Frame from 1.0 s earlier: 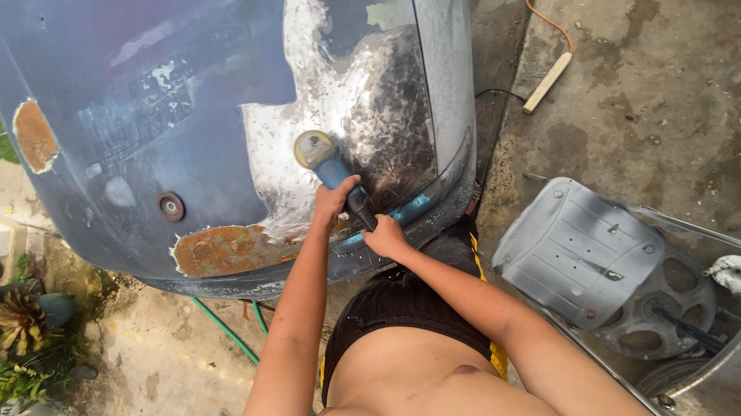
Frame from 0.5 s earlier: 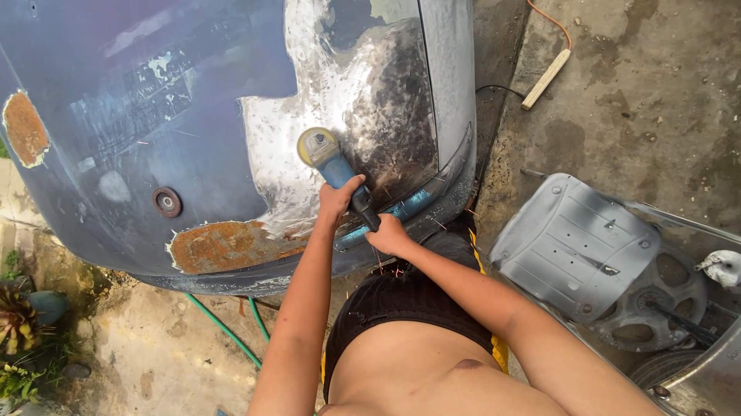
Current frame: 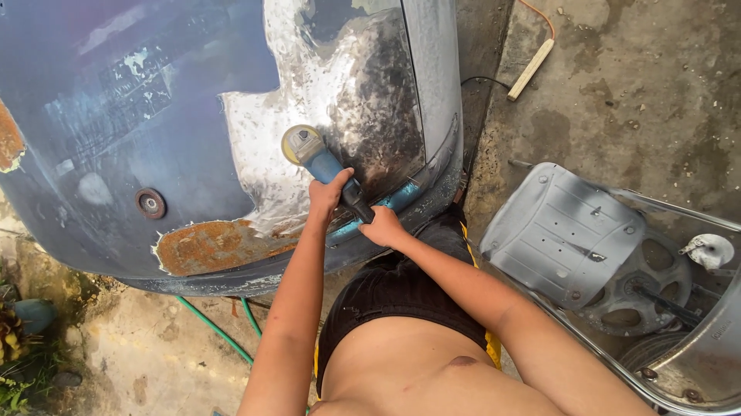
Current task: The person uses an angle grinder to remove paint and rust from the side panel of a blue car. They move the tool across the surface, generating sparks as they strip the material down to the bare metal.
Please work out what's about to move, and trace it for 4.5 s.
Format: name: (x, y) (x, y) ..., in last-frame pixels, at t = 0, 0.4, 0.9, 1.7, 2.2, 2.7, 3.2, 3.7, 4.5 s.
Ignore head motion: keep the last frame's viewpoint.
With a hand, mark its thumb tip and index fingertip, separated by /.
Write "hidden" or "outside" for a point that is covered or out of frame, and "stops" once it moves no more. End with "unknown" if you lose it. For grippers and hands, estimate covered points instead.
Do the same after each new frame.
blue angle grinder: (324, 166) (323, 173) (335, 180) (345, 173) (349, 167) (344, 152) (349, 146) stops
left hand: (355, 169)/(337, 181) (356, 179)/(337, 189) (365, 184)/(346, 194) (368, 158)/(355, 185) (392, 172)/(362, 164) (383, 137)/(367, 138) stops
right hand: (362, 225)/(365, 223) (354, 236)/(358, 234) (364, 242)/(367, 239) (381, 213)/(396, 207) (411, 184)/(418, 180) (408, 163)/(414, 160) stops

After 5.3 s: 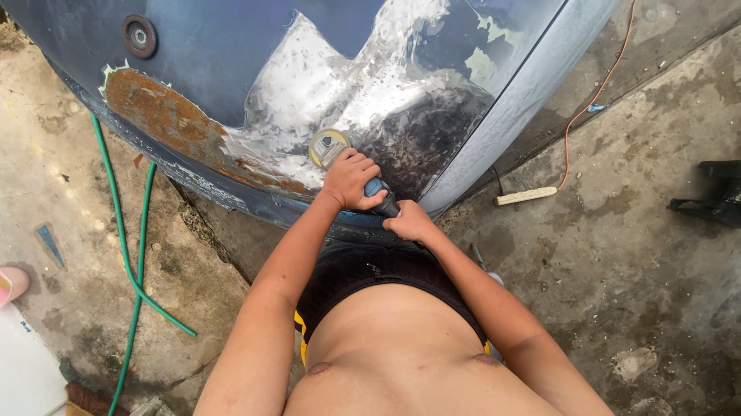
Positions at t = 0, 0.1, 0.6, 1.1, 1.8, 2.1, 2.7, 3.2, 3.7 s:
blue angle grinder: (354, 172) (359, 169) (366, 168) (364, 176) (365, 181) (371, 179) (375, 179) (363, 186) (366, 187)
left hand: (386, 192)/(375, 177) (392, 191)/(380, 175) (401, 192)/(387, 177) (397, 200)/(385, 184) (397, 210)/(384, 193) (401, 208)/(389, 192) (405, 208)/(392, 192) (396, 213)/(383, 197) (397, 213)/(385, 197)
right hand: (387, 224)/(390, 220) (390, 221)/(394, 219) (395, 226)/(400, 223) (394, 234)/(398, 234) (392, 241)/(397, 240) (394, 243)/(398, 244) (395, 244)/(397, 246) (386, 247)/(391, 249) (388, 249)/(394, 248)

